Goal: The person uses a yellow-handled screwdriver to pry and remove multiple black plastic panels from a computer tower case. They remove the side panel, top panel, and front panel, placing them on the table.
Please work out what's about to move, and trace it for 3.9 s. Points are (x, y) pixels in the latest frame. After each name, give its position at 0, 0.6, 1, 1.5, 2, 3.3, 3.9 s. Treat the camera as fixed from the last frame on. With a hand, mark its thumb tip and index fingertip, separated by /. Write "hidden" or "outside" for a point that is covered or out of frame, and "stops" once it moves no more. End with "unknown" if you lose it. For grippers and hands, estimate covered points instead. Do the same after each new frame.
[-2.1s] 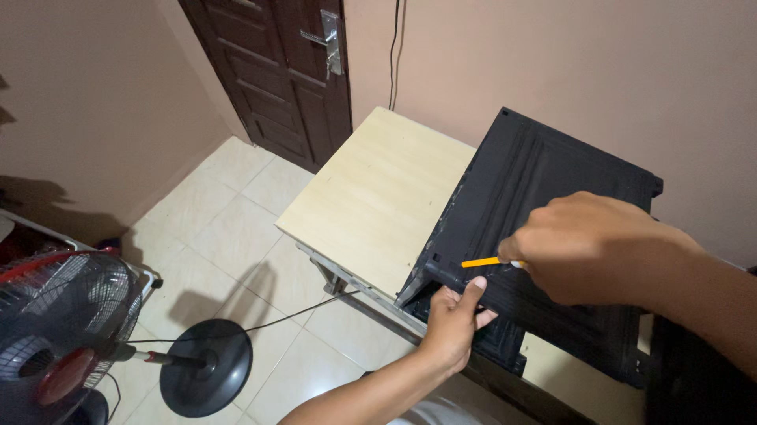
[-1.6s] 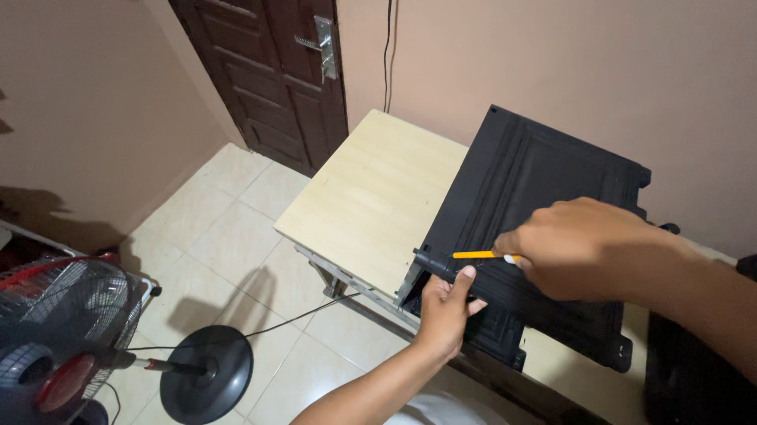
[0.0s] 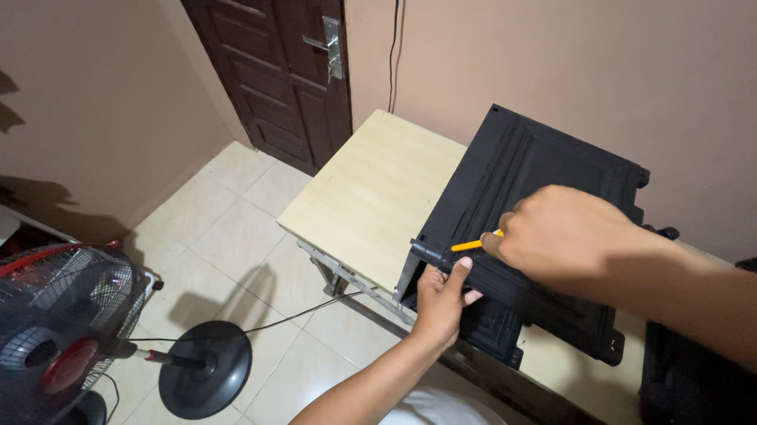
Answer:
yellow-handled screwdriver: (499, 238) (503, 237) (545, 253) (579, 177) (564, 126) (550, 98) (550, 99)
black plastic panel assembly: (532, 218) (532, 215) (533, 218) (536, 227) (541, 214) (545, 214) (552, 212)
left hand: (467, 259)/(469, 252) (464, 258)/(465, 249) (465, 259)/(465, 251) (536, 301)/(512, 234) (488, 300)/(531, 219) (507, 279)/(535, 242) (495, 293)/(534, 236)
right hand: (523, 252)/(508, 239) (527, 255)/(495, 228) (562, 261)/(550, 244) (583, 187)/(587, 167) (565, 135)/(564, 119) (573, 91)/(550, 98) (562, 99)/(574, 101)

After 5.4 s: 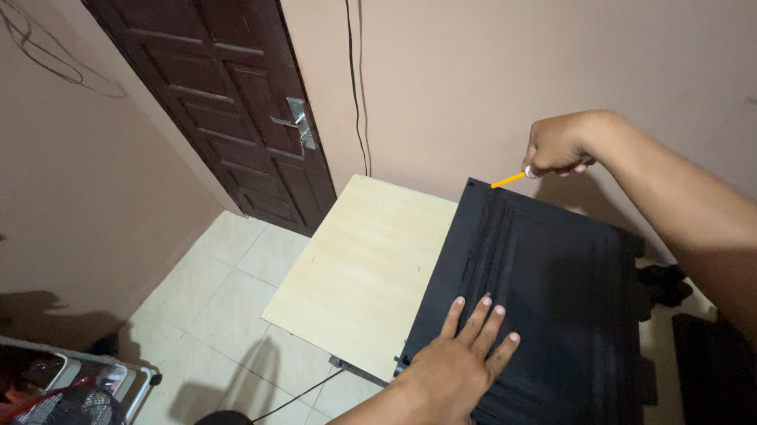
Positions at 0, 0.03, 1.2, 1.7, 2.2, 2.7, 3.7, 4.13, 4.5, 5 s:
yellow-handled screwdriver: (528, 172) (528, 172) (547, 193) (550, 200) (511, 188) (513, 194) (518, 207) (534, 231) (519, 257) (506, 254)
black plastic panel assembly: (535, 307) (534, 307) (538, 318) (539, 324) (537, 321) (533, 321) (533, 320) (534, 325) (531, 321) (526, 321)
left hand: (480, 413)/(511, 335) (482, 407)/(512, 336) (465, 417)/(517, 338) (465, 416)/(520, 340) (461, 416)/(516, 338) (462, 414)/(516, 337) (460, 412)/(511, 334) (459, 411)/(512, 334) stops
right hand: (535, 175)/(528, 180) (535, 175)/(530, 180) (548, 197)/(539, 197) (557, 206)/(545, 197) (532, 183)/(537, 185) (510, 180)/(511, 177) (541, 213)/(543, 208) (542, 239)/(535, 227) (528, 267)/(518, 254) (526, 267)/(521, 249)

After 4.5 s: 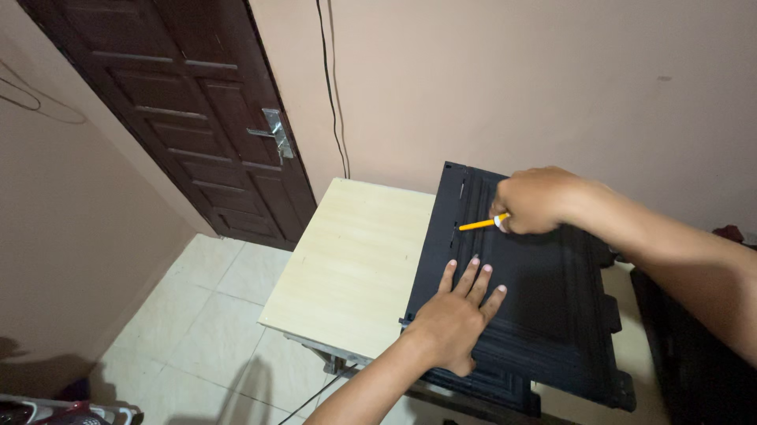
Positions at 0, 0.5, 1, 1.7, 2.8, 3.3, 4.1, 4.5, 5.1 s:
yellow-handled screwdriver: (498, 221) (487, 219) (558, 220) (647, 370) (632, 355) (530, 355) (440, 293) (463, 290) (508, 249)
black plastic panel assembly: (515, 275) (510, 275) (510, 271) (518, 271) (496, 264) (480, 273) (496, 290) (495, 287) (495, 279)
left hand: (459, 365)/(498, 288) (458, 363)/(497, 287) (463, 363)/(489, 283) (445, 250)/(464, 240) (446, 364)/(438, 361) (440, 336)/(443, 348) (448, 335)/(449, 350) (450, 333)/(450, 349) (447, 334)/(444, 345)
right hand: (506, 228)/(496, 219) (504, 228)/(499, 213) (563, 238)/(571, 219) (632, 370)/(618, 372) (598, 358)/(595, 355) (553, 378)/(538, 341) (458, 287)/(441, 281) (485, 296)/(462, 276) (526, 264)/(524, 245)

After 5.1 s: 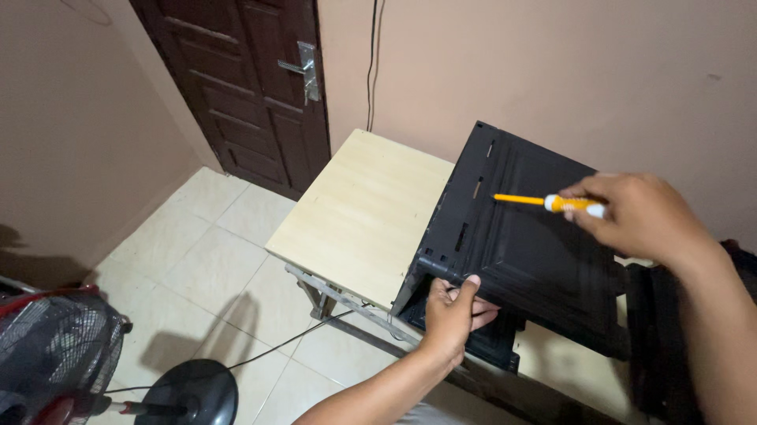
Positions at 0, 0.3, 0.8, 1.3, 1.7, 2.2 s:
yellow-handled screwdriver: (552, 203) (531, 180) (533, 191) (562, 154) (541, 127) (556, 141)
black plastic panel assembly: (529, 233) (529, 234) (533, 239) (538, 244) (547, 244) (550, 245)
left hand: (472, 277)/(466, 287) (475, 277)/(471, 288) (486, 287)/(486, 298) (487, 288)/(490, 291) (485, 289)/(486, 282) (480, 292)/(483, 292)
right hand: (568, 218)/(569, 201) (547, 187)/(544, 173) (553, 197)/(545, 183) (574, 162)/(574, 146) (552, 129)/(547, 115) (579, 144)/(566, 137)

